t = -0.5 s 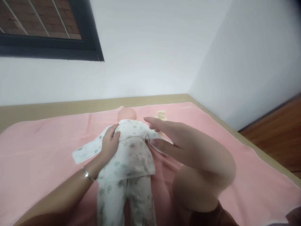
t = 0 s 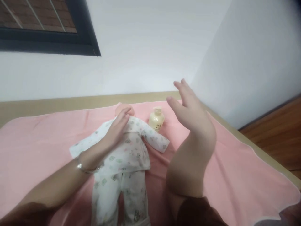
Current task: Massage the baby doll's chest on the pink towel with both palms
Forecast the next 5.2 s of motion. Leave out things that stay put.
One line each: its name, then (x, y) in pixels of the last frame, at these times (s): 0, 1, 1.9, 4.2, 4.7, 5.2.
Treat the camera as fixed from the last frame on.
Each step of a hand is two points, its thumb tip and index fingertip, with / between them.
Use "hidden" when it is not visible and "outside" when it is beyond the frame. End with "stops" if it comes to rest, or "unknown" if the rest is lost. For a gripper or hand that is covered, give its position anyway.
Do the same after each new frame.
left hand: (127, 115)/(130, 109) (120, 108)/(134, 109) (96, 103)/(116, 97) (107, 162)/(78, 141) (128, 205)/(164, 146) (78, 122)/(86, 98)
right hand: (170, 96)/(174, 80) (143, 102)/(149, 106) (144, 109)/(149, 106) outside unknown

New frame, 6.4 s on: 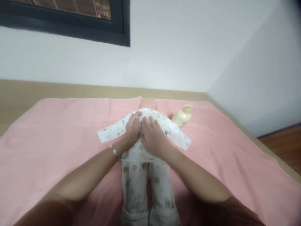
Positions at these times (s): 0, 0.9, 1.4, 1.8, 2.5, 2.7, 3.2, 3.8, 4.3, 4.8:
left hand: (136, 117)/(142, 114) (139, 117)/(142, 113) (141, 117)/(141, 111) (149, 126)/(148, 116) (151, 127)/(150, 117) (144, 119)/(142, 113) (150, 128)/(150, 118) (147, 125)/(146, 117) (141, 117)/(141, 114) (142, 118)/(142, 114)
right hand: (143, 131)/(144, 120) (151, 119)/(147, 112) (145, 124)/(141, 117) (151, 116)/(157, 109) (152, 116)/(156, 111) (149, 122)/(152, 114) (152, 116)/(156, 111) (150, 117)/(154, 110) (146, 129)/(145, 118) (149, 120)/(153, 111)

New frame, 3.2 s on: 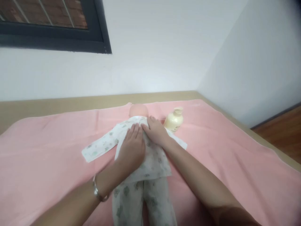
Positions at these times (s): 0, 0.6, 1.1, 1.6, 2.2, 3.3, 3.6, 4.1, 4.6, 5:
left hand: (141, 139)/(141, 127) (137, 137)/(137, 127) (131, 128)/(131, 123) (132, 128)/(132, 123) (138, 136)/(137, 126) (135, 129)/(135, 132) (139, 136)/(139, 130) (134, 129)/(136, 130) (139, 140)/(141, 136) (134, 127)/(134, 123)
right hand: (143, 124)/(147, 118) (141, 126)/(145, 117) (137, 142)/(135, 129) (139, 130)/(144, 119) (140, 128)/(145, 117) (140, 137)/(140, 125) (142, 127)/(143, 123) (140, 136)/(144, 126) (146, 126)/(146, 124) (144, 138)/(145, 131)

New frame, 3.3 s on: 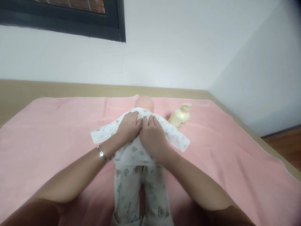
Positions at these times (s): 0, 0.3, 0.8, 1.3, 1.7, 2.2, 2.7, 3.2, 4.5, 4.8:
left hand: (140, 118)/(140, 121) (143, 125)/(144, 121) (139, 118)/(141, 120) (143, 129)/(145, 126) (139, 117)/(140, 113) (139, 118)/(139, 112) (138, 118)/(141, 113) (138, 117)/(143, 116) unknown
right hand: (144, 126)/(145, 116) (147, 118)/(149, 114) (145, 126)/(149, 117) (150, 117)/(150, 116) (148, 128)/(149, 122) (146, 118)/(150, 111) (143, 121)/(141, 112) (142, 125)/(138, 119) (171, 114)/(163, 95) (207, 88)/(212, 68)

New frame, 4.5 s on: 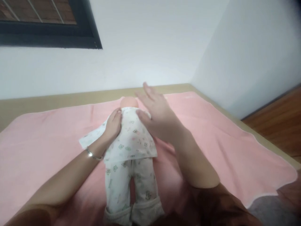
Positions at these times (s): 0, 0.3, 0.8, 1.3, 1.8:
right hand: (140, 110)/(133, 94) (169, 83)/(172, 65) (154, 92)/(158, 84) (155, 98)/(155, 98) (154, 99)/(159, 102)

